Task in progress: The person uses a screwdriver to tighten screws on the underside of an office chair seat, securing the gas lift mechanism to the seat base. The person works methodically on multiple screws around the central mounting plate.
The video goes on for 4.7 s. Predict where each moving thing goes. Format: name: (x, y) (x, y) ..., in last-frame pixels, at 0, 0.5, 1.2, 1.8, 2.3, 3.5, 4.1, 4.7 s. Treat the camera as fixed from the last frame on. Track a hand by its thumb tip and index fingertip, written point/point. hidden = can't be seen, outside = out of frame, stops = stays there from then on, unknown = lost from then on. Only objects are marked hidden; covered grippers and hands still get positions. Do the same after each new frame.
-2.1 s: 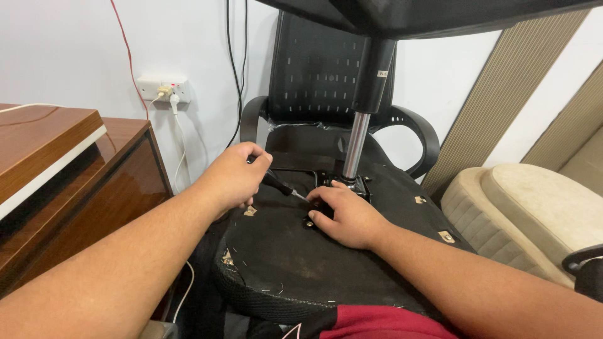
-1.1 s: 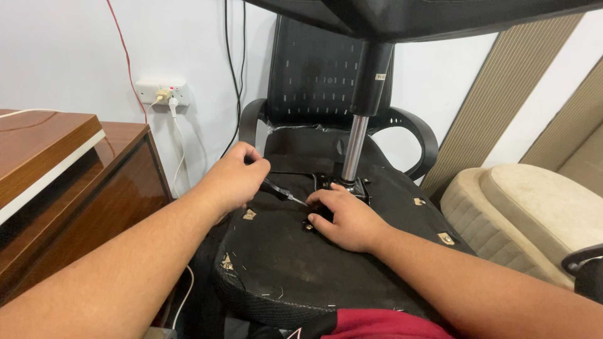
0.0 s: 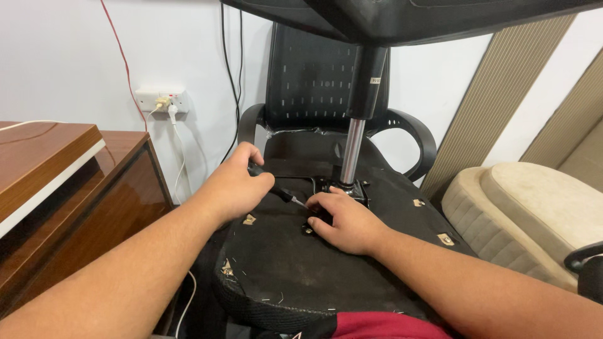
black-handled screwdriver: (278, 190) (275, 189) (275, 188) (273, 187) (272, 185) (269, 192) (265, 195) (263, 197)
left hand: (266, 179)/(257, 168) (268, 169)/(259, 176) (268, 169)/(266, 170) (262, 164)/(258, 157) (262, 163)/(260, 164) (252, 159)/(256, 177) (251, 173)/(251, 183) (248, 180)/(245, 175)

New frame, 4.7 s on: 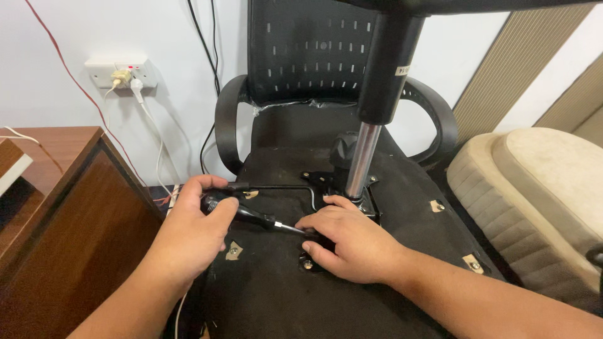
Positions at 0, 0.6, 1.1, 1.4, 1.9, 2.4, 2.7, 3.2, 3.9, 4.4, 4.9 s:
left hand: (234, 200)/(230, 189) (228, 202)/(234, 195) (233, 192)/(235, 209) (232, 197)/(239, 196) (231, 195)/(233, 206) (232, 183)/(238, 204) (233, 190)/(241, 190) (240, 192)/(239, 181) (237, 176)/(245, 193) (248, 196)/(251, 184) (247, 186)/(248, 187)

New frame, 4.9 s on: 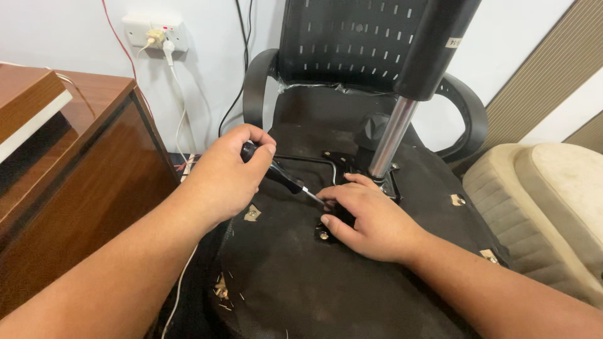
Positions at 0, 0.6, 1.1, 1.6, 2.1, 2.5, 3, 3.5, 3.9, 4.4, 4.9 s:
black-handled screwdriver: (284, 177) (284, 177) (285, 177) (285, 180) (286, 175) (286, 177) (287, 174) (283, 176) (276, 185) (279, 189) (279, 179)
left hand: (274, 150)/(273, 153) (272, 159)/(252, 126) (274, 148)/(271, 151) (273, 158)/(265, 151) (272, 156)/(273, 142) (270, 155)/(267, 122) (280, 152)/(286, 122) (268, 142)/(263, 158) (253, 140)/(260, 161) (265, 149)/(266, 170) (260, 162)/(262, 153)

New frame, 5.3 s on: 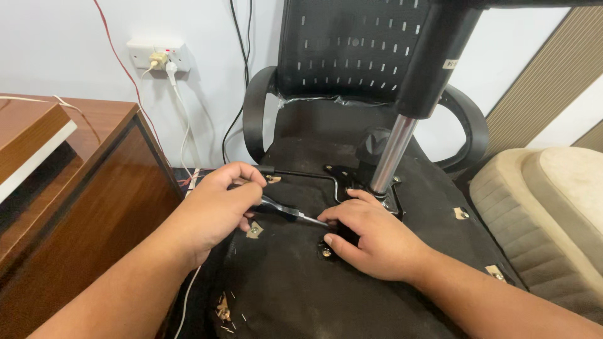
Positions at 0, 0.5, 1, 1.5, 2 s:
left hand: (257, 189)/(264, 185) (258, 177)/(262, 199) (264, 197)/(272, 177) (263, 170)/(268, 180) (262, 186)/(258, 189)

